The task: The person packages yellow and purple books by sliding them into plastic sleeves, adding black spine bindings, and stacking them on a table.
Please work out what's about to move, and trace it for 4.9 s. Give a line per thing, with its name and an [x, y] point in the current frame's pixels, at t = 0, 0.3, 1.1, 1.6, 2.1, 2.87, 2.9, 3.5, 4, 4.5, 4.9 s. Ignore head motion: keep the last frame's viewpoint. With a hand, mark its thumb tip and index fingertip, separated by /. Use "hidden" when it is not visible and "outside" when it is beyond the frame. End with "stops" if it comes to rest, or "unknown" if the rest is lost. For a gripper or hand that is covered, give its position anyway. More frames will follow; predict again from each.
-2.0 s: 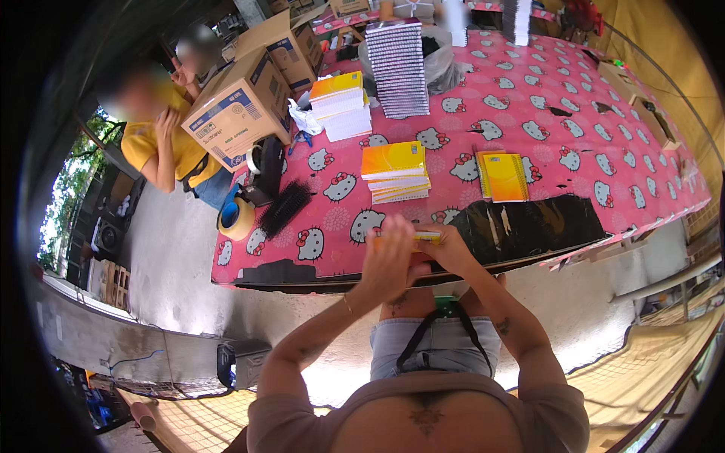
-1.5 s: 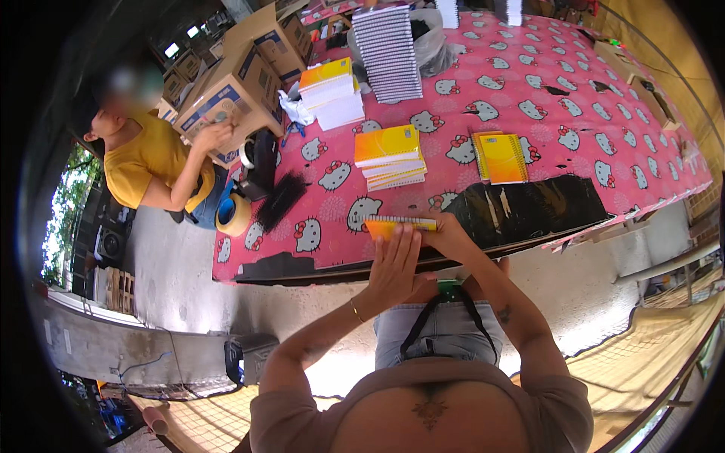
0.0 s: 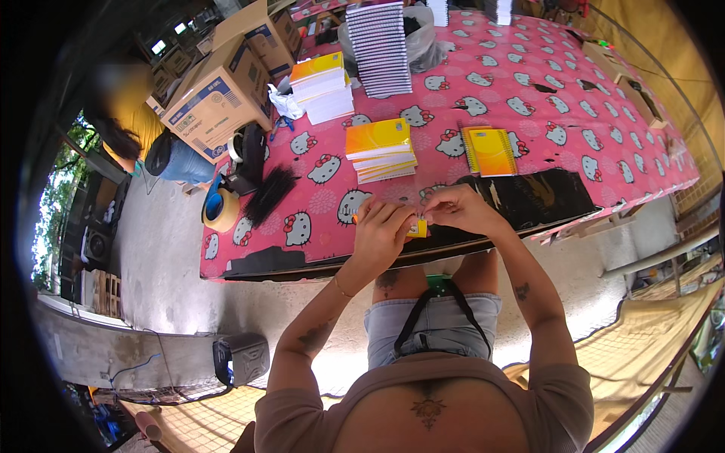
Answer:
yellow spiral notebook: [399, 226] [415, 215] [484, 144] stops
yellow spiral notebook: [377, 136] [377, 136] [375, 137] [411, 214] [406, 209] [402, 213] [403, 214] [407, 222] [408, 226] [408, 227] [407, 219]
black spiral binding coil: hidden hidden hidden hidden [311, 176] [349, 223] [350, 224] [359, 219] [367, 224] hidden hidden
left hand: [412, 220]/[412, 210] [406, 214]/[408, 197] [372, 158]/[375, 145] [296, 190]/[280, 175] [317, 182]/[311, 170] [355, 221]/[354, 207] [355, 221]/[354, 208] [368, 220]/[367, 211] [376, 227]/[373, 214] [387, 223]/[379, 203] [401, 231]/[383, 194]
right hand: [431, 218]/[428, 211] [426, 206]/[432, 187] [463, 177]/[474, 140] [425, 218]/[423, 207] [417, 214]/[414, 200] [414, 218]/[407, 206] [414, 218]/[407, 206] [420, 224]/[414, 216] [425, 227]/[417, 219] [423, 226]/[417, 216] [422, 220]/[417, 210]

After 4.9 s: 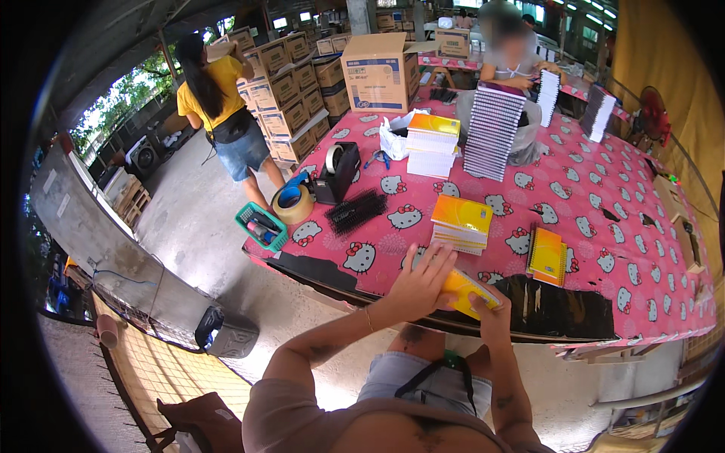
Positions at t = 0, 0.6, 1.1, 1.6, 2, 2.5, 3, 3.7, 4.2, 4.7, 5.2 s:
yellow spiral notebook: [464, 291] [470, 292] [471, 289] [465, 297] [461, 285] [452, 290] [450, 283] [453, 293] [460, 299] [520, 262] [554, 255]
left hand: [451, 299]/[451, 262] [458, 305]/[455, 259] [469, 307]/[462, 260] [475, 301]/[467, 249] [469, 316]/[467, 276] [464, 325]/[463, 283] [465, 330]/[465, 286] [462, 291]/[464, 283] [459, 295]/[462, 286] [495, 279]/[503, 264] [453, 229]/[465, 214]
right hand: [473, 297]/[471, 287] [472, 296]/[470, 285] [472, 293]/[470, 282] [465, 297]/[465, 278] [464, 292]/[465, 276] [459, 297]/[459, 284] [456, 292]/[456, 281] [478, 298]/[478, 287] [479, 301]/[479, 295] [498, 290]/[522, 267] [555, 259]/[572, 238]

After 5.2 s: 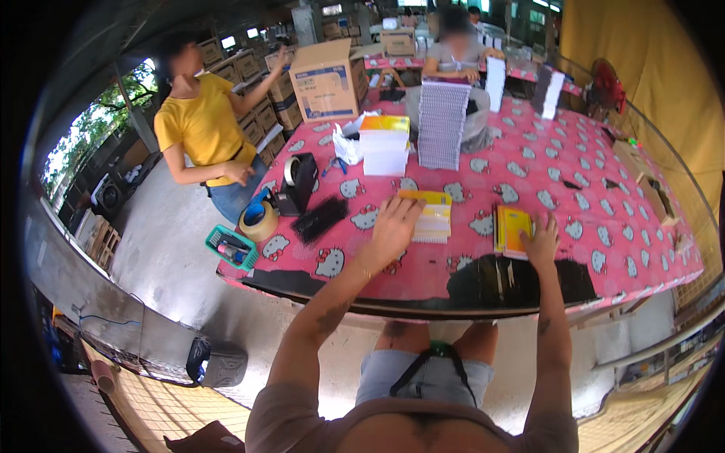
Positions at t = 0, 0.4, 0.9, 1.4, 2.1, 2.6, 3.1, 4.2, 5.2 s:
yellow spiral notebook: [424, 202] [429, 273] [435, 274] [428, 274] [431, 278] [428, 278] [430, 281] [436, 281] [432, 286]
left hand: [410, 221]/[419, 205] [420, 270]/[414, 249] [331, 227]/[326, 218] [392, 264]/[392, 247] [390, 271]/[389, 260] [392, 268]/[391, 259] [397, 274]/[395, 263] [423, 284]/[413, 250] [427, 288]/[409, 248]
right hand: [518, 233]/[531, 210] [439, 278]/[442, 263] [438, 279]/[439, 269] [435, 280]/[434, 268] [436, 283]/[435, 272] [437, 283]/[436, 275] [439, 284]/[437, 276] [441, 285]/[441, 276] [434, 285]/[432, 274]

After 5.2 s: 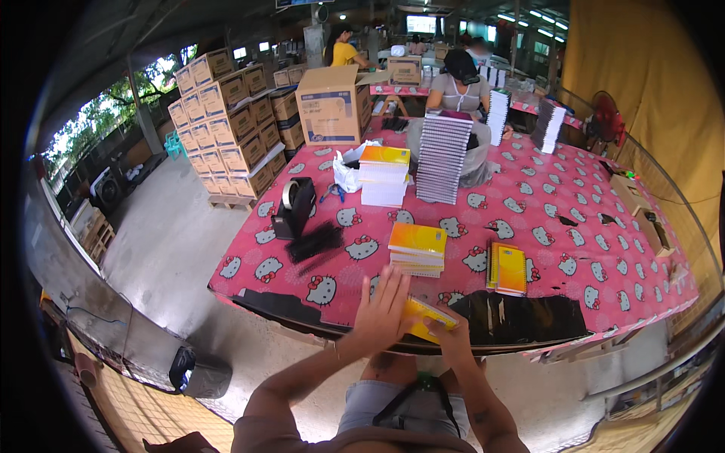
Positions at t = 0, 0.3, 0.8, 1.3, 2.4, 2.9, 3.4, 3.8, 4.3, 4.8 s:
yellow spiral notebook: [425, 319] [418, 322] [417, 313] [416, 314] [416, 313] [416, 316] [413, 311] [411, 306] [411, 309] [415, 315]
left hand: [419, 321]/[405, 281] [424, 319]/[404, 274] [417, 325]/[410, 296] [417, 325]/[409, 295] [427, 336]/[413, 296] [416, 322]/[420, 304] [418, 318]/[421, 300] [429, 342]/[424, 302] [422, 318]/[424, 297] [428, 313]/[431, 303]
right hand: [427, 319]/[426, 308] [420, 321]/[418, 311] [419, 319]/[416, 308] [419, 320]/[415, 310] [415, 317]/[414, 308] [413, 319]/[411, 312] [415, 318]/[414, 309] [419, 315]/[416, 305] [414, 316]/[416, 302] [434, 322]/[434, 308]

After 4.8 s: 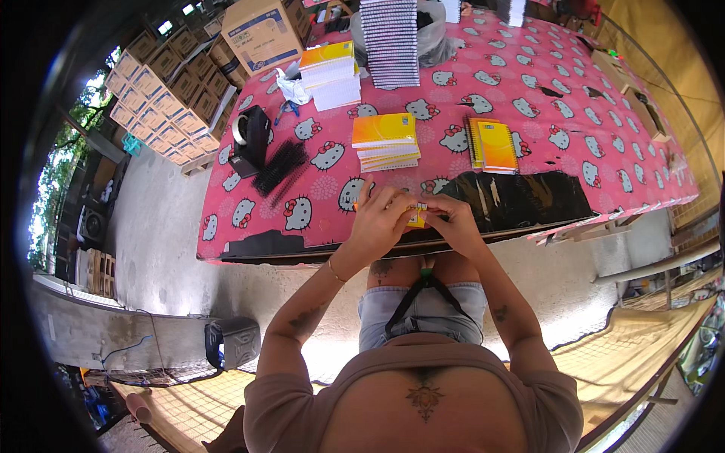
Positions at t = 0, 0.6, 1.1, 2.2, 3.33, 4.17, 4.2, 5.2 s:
yellow spiral notebook: [399, 214] [409, 217] [469, 156] [494, 142] stops
yellow spiral notebook: [384, 129] [384, 129] [385, 128] [413, 203] [405, 207] stops
black spiral binding coil: hidden hidden hidden hidden [322, 198] [349, 207] [349, 204] hidden
left hand: [412, 210]/[413, 197] [409, 213]/[411, 204] [394, 148]/[396, 136] [315, 180]/[307, 166] [339, 195]/[338, 185] [356, 202]/[356, 200] [356, 200]/[356, 198] [394, 215]/[367, 177]
right hand: [422, 217]/[419, 202] [425, 212]/[427, 203] [478, 175]/[470, 151] [417, 206]/[416, 197] [415, 213]/[411, 201] [415, 210]/[410, 198] stops

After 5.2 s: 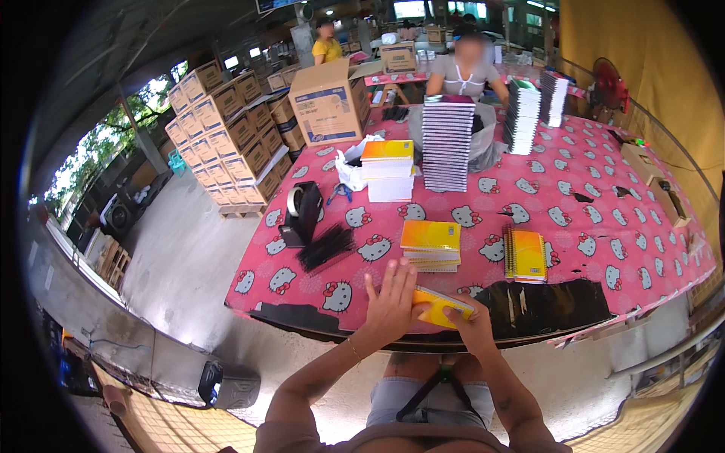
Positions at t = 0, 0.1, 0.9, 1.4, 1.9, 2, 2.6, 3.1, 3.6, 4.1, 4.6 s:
yellow spiral notebook: [441, 308] [446, 306] [443, 309] [438, 313] [440, 312] [437, 313] [439, 308] [440, 311] [438, 312] [451, 283] [533, 252]
left hand: [429, 314]/[411, 277] [432, 328]/[418, 291] [440, 324]/[424, 285] [449, 326]/[432, 285] [442, 330]/[440, 297] [441, 326]/[440, 292] [446, 321]/[446, 295] [453, 313]/[453, 299] [452, 314]/[453, 304] [447, 302]/[453, 287] [424, 251]/[430, 242]
right hand: [448, 310]/[446, 300] [451, 310]/[449, 300] [447, 311]/[447, 300] [442, 315]/[441, 303] [444, 317]/[442, 303] [443, 319]/[439, 305] [441, 316]/[441, 300] [453, 318]/[452, 303] [468, 312]/[466, 302] [468, 302]/[477, 286] [539, 251]/[554, 235]

